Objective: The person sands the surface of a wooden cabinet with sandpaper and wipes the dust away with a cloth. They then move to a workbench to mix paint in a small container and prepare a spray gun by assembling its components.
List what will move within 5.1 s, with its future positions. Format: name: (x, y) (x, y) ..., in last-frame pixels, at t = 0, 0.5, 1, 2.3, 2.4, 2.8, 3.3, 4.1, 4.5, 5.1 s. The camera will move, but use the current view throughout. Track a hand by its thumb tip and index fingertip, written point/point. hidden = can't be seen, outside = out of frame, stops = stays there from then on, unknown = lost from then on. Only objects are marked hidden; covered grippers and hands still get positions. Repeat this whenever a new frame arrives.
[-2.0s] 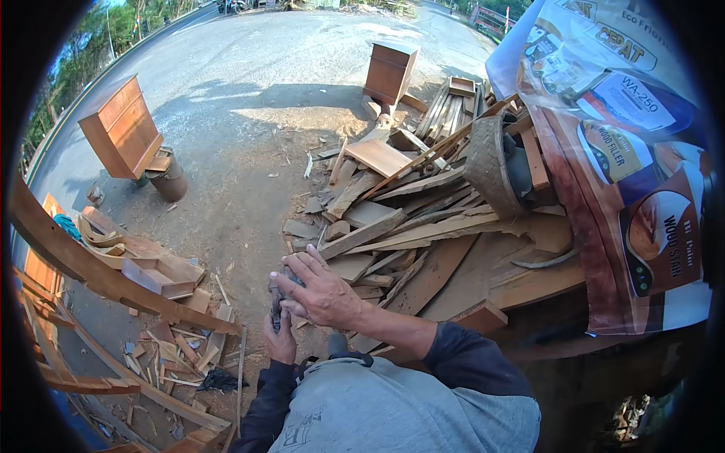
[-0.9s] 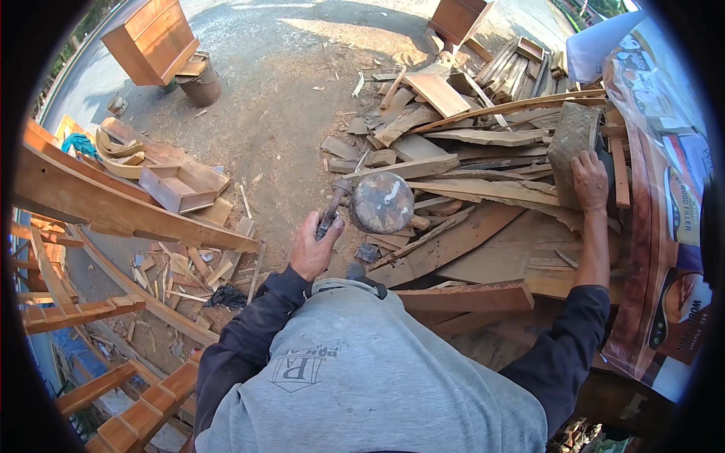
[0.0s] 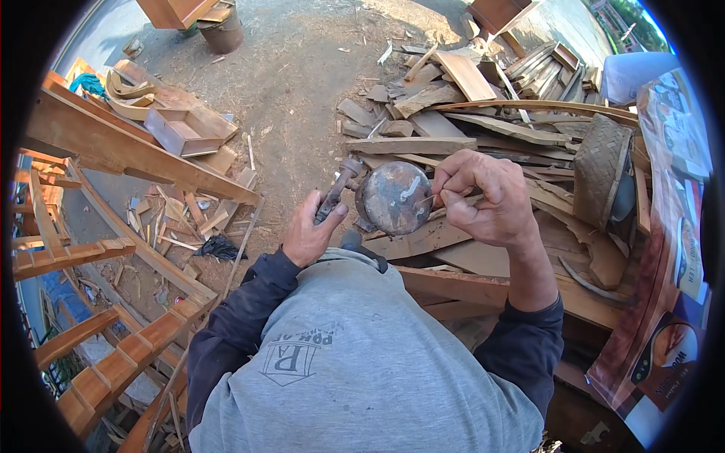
metal spray gun with paint cup and orange hose: (374, 196) (372, 192) (373, 194) (344, 183) (343, 185) (329, 177) (332, 156) (356, 146) (346, 111) (289, 65)
thin metal pin: (426, 200) (397, 189) (395, 186) (371, 175) (368, 179) hidden hidden hidden hidden hidden
left hand: (345, 207)/(329, 210) (343, 209)/(328, 212) (344, 210)/(328, 214) (326, 202)/(317, 207) (325, 201)/(317, 207) (316, 194)/(317, 197) (320, 172)/(322, 178) (342, 166)/(342, 173) (336, 140)/(338, 149) (292, 79)/(281, 86)
right hand: (452, 196)/(462, 194) (415, 190)/(415, 180) (408, 184)/(412, 173) (385, 182)/(385, 175) (384, 184)/(385, 175) (549, 125)/(554, 124) (613, 164)/(615, 162) (607, 168)/(609, 166) (413, 177)/(428, 128) (278, 106)/(287, 76)

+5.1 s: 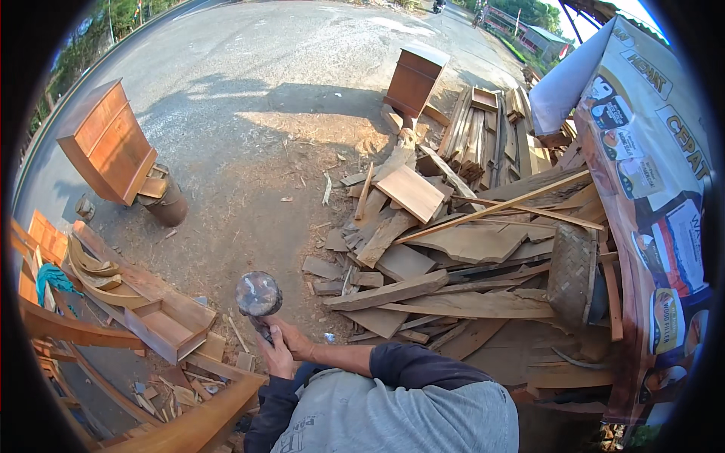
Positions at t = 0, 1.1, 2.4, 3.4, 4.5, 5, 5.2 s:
metal spray gun with paint cup and orange hose: (259, 301) (178, 145) (143, 83) (137, 97) (130, 110) (136, 105) (138, 102)
left hand: (272, 326)/(261, 323) (210, 200)/(214, 201) (151, 114)/(153, 112) (148, 125)/(151, 122) (147, 131)/(149, 129) stops
right hand: (269, 346)/(263, 314) (188, 171)/(184, 159) (138, 100)/(138, 93) (134, 109)/(134, 102) (131, 118)/(129, 109) (136, 112)/(134, 106) (137, 110)/(136, 103)

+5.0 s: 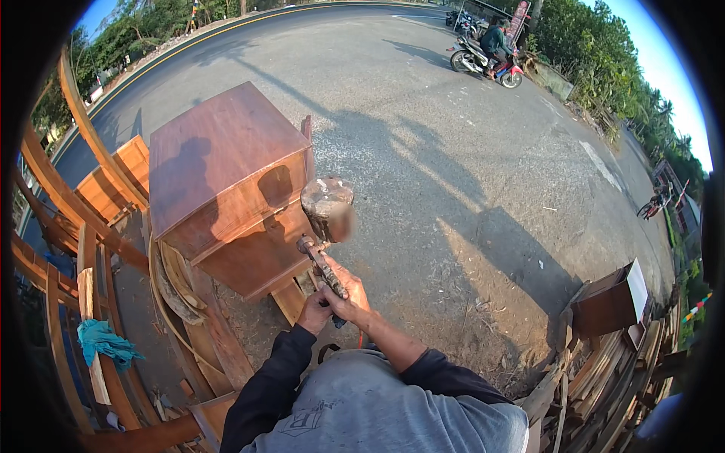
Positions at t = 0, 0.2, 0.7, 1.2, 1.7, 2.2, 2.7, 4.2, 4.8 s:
metal spray gun with paint cup and orange hose: (324, 232) (330, 229) (297, 241) (268, 254) (281, 248) (331, 231) (389, 203) (246, 271) (251, 263)
left hand: (338, 302)/(342, 298) (338, 302)/(342, 300) (319, 298)/(322, 286) (308, 311)/(306, 297) (317, 312)/(313, 295) (301, 332)/(300, 320) (277, 394)/(270, 390) (278, 325)/(280, 315) (292, 329)/(297, 321)
right hand: (321, 288)/(322, 260) (326, 284)/(327, 257) (309, 296)/(308, 266) (296, 311)/(288, 281) (300, 309)/(297, 277) (329, 290)/(335, 258) (361, 247)/(372, 224) (263, 317)/(255, 290) (254, 323)/(246, 298)

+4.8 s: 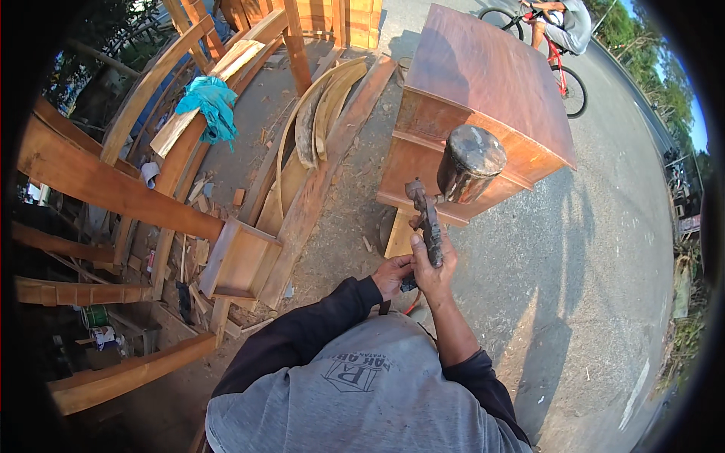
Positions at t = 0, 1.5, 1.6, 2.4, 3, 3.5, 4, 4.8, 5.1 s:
metal spray gun with paint cup and orange hose: (451, 189) (480, 215) (479, 212) (478, 215) (486, 220) (482, 236) (529, 274) (409, 212) (418, 217)
left hand: (414, 265)/(423, 263) (451, 277)/(468, 272) (450, 277)/(467, 273) (452, 295)/(469, 291) (455, 299)/(476, 294) (458, 310)/(465, 307) (436, 325)/(456, 315) (367, 276)/(372, 268) (363, 216)/(372, 218)
right hand: (413, 238)/(428, 213) (441, 273)/(446, 261) (437, 275)/(443, 262) (428, 280)/(442, 256) (436, 279)/(471, 251) (438, 295)/(443, 286) (491, 285)/(508, 277) (388, 262)/(396, 236) (391, 266)/(404, 240)

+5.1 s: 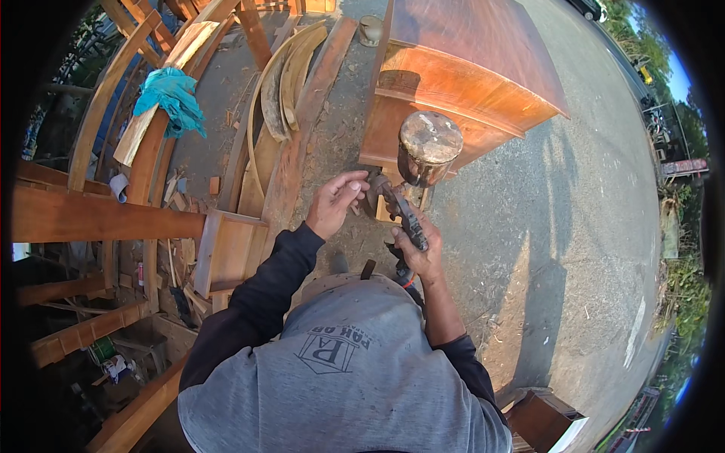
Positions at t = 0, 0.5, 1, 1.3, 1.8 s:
metal spray gun with paint cup and orange hose: (416, 177) (423, 189) (385, 195) (372, 210) (387, 197)
left hand: (357, 184)/(366, 184) (381, 181)/(378, 182) (353, 203)/(352, 209) (350, 219)/(353, 215) (366, 214)/(363, 218)
right hand: (394, 232)/(404, 203) (404, 241)/(409, 214) (392, 244)/(389, 218) (394, 257)/(386, 228) (410, 253)/(412, 220)

